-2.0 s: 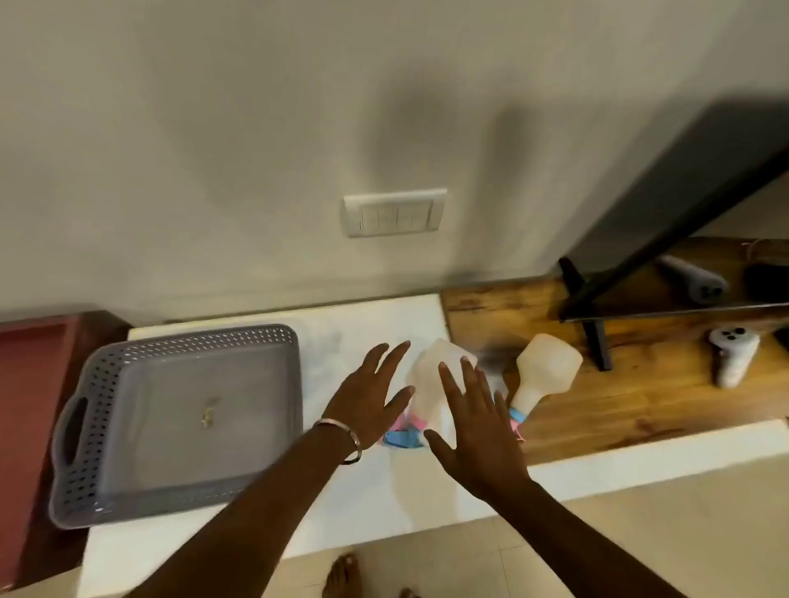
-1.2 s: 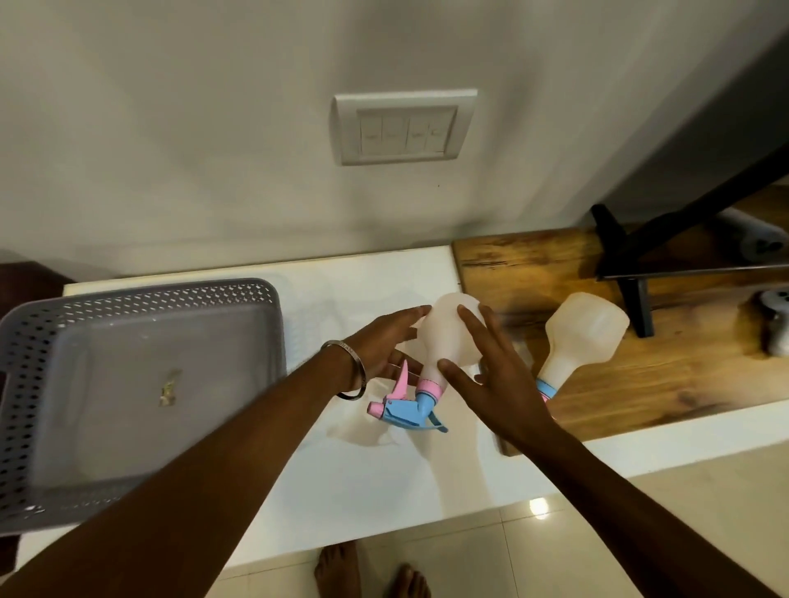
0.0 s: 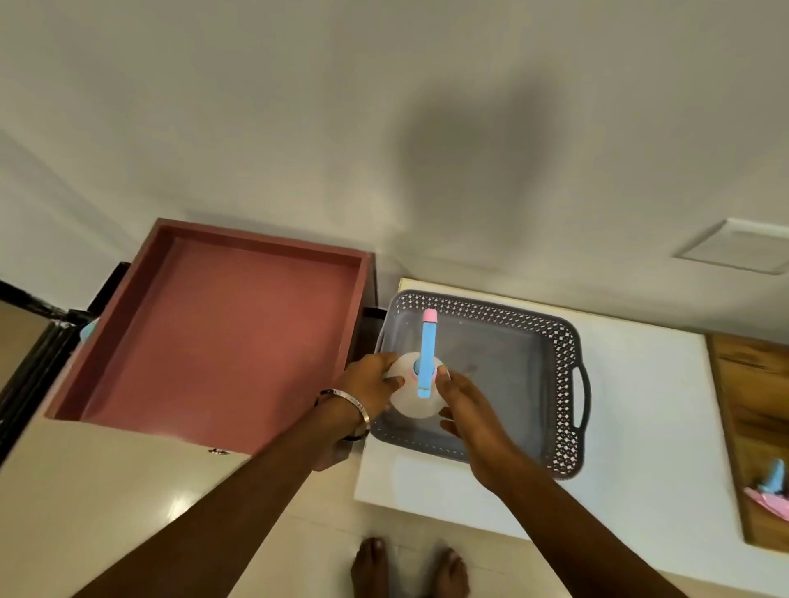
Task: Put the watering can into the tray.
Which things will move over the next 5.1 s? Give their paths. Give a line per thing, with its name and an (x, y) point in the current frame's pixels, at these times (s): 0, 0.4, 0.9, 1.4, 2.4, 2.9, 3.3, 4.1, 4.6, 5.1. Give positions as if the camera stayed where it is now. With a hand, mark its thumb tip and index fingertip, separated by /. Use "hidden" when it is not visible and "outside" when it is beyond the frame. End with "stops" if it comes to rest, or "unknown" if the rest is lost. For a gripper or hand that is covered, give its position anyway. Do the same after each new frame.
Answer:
spray bottle with blue head and pink trigger: (419, 380) (409, 400) stops
spray bottle with pink head and blue trigger: outside outside outside outside outside outside outside outside (651, 298) (454, 303)
left hand: (404, 377)/(405, 359) (410, 414)/(405, 384) (409, 414)/(400, 378) (407, 433)/(384, 378) (727, 567)/(715, 464) outside outside outside (634, 305)/(655, 264) (440, 313)/(443, 280)
right hand: (440, 372)/(436, 371) (423, 388)/(417, 397) (419, 386)/(427, 388) (438, 392)/(449, 390) (788, 528)/outside outside outside outside (700, 287)/(652, 304) (474, 290)/(467, 300)

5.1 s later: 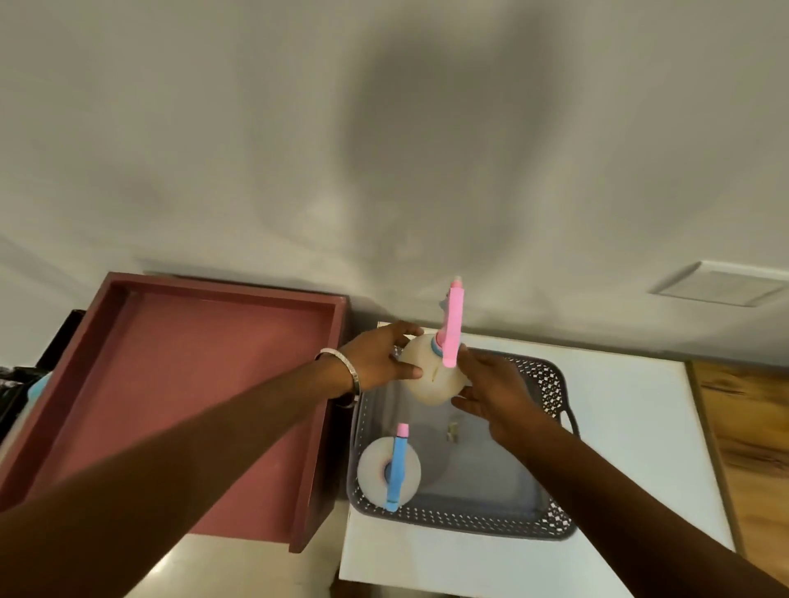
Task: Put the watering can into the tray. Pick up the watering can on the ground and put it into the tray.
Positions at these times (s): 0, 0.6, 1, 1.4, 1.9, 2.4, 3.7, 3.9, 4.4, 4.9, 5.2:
spray bottle with pink head and blue trigger: (436, 361) (398, 393) stops
left hand: (421, 374)/(422, 335) (389, 395)/(389, 365) (383, 397)/(386, 365) (358, 406)/(360, 364) outside outside outside outside outside outside outside
right hand: (456, 349)/(449, 356) (417, 381)/(410, 382) (417, 380)/(409, 385) (436, 406)/(446, 389) (447, 595)/outside outside outside outside outside outside outside

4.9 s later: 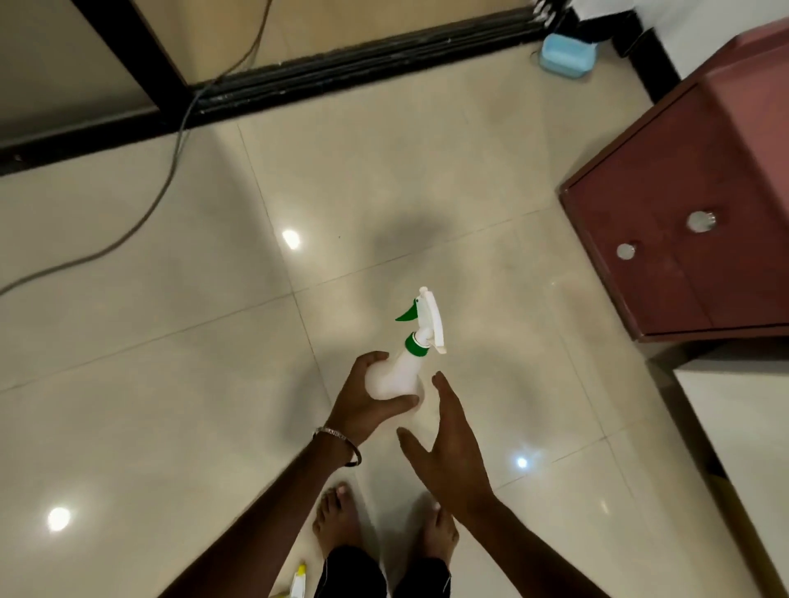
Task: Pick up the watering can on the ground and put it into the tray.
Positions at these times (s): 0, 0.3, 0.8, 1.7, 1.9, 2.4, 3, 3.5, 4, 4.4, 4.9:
spray bottle with white head and green trigger: (399, 370) (520, 406) outside outside outside outside outside outside stops
left hand: (418, 400)/(389, 356) (582, 470)/(532, 381) outside outside outside outside outside outside outside outside/(407, 533) outside
right hand: (398, 429)/(437, 373) (525, 480)/(580, 398) outside outside outside outside outside outside outside outside/(683, 543) outside

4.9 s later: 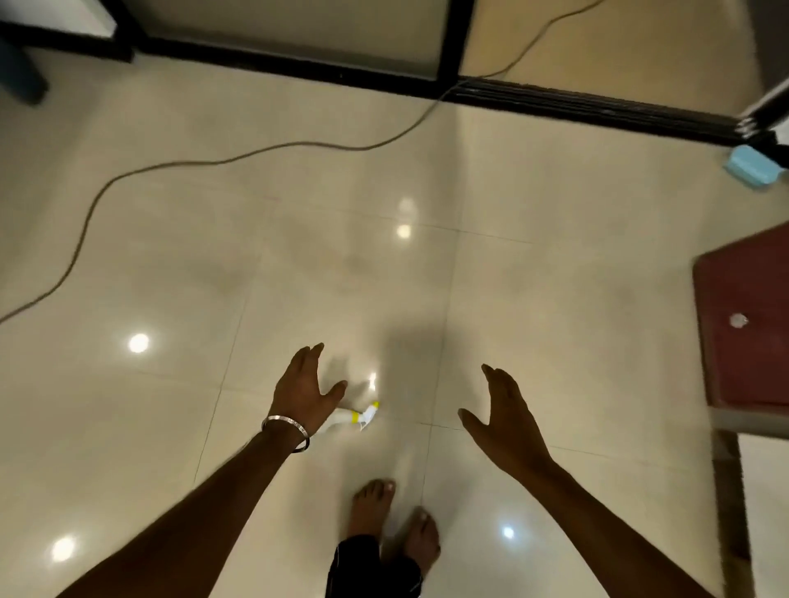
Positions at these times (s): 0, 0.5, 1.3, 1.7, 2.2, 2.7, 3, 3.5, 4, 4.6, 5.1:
white spray bottle with yellow nozzle tip: (335, 418) (335, 418) (351, 412) (367, 398) (432, 375) (586, 379) (730, 405) outside outside outside outside
left hand: (343, 383)/(318, 345) (286, 430)/(261, 398) (325, 435)/(319, 395) (339, 428)/(339, 385) (415, 423)/(418, 369) (620, 447)/(624, 377) outside outside outside outside outside
right hand: (463, 410)/(489, 364) (327, 449)/(346, 408) (332, 417)/(330, 423) (337, 407)/(340, 402) (412, 401)/(433, 383) (639, 434)/(663, 418) outside outside outside outside outside

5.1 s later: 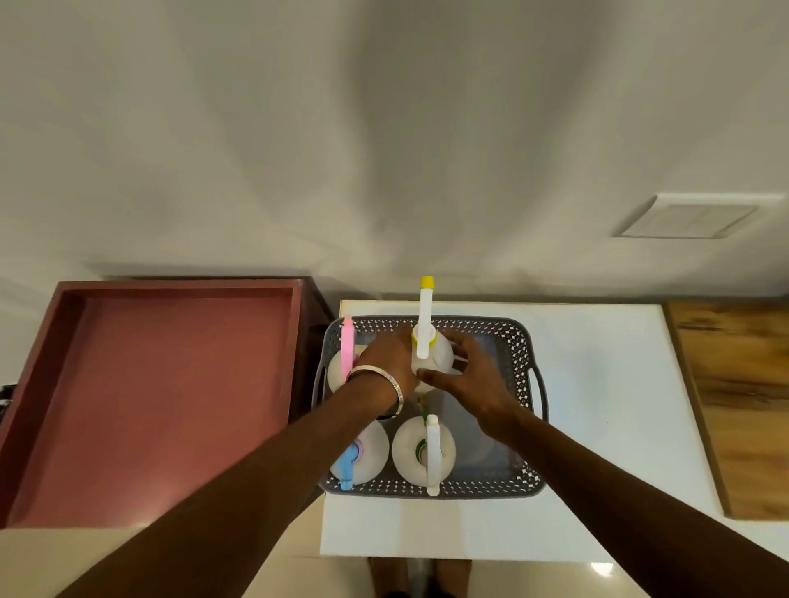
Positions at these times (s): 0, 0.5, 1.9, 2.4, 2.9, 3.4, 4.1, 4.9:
left hand: (421, 377)/(415, 332) (430, 385)/(411, 346) (392, 441)/(382, 411) outside unknown
right hand: (418, 375)/(439, 335) (419, 391)/(438, 351) (555, 479)/(565, 405) outside unknown

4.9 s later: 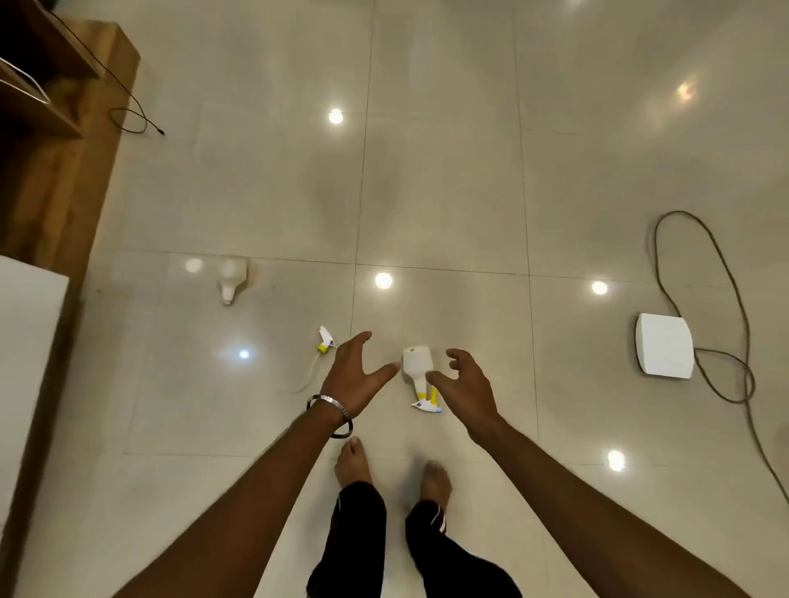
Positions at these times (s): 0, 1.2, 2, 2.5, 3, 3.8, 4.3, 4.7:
white spray bottle with yellow trigger and blue tip: (419, 372) (407, 370) (363, 402) (299, 425) (125, 504) outside outside outside
left hand: (397, 365)/(371, 334) (392, 350)/(396, 352) (330, 381)/(347, 391) (261, 431)/(292, 421) (96, 544)/(112, 530) outside outside outside
right hand: (430, 377)/(446, 353) (401, 358)/(411, 347) (342, 379)/(340, 379) (293, 418)/(279, 408) (91, 510)/(107, 508) outside outside outside

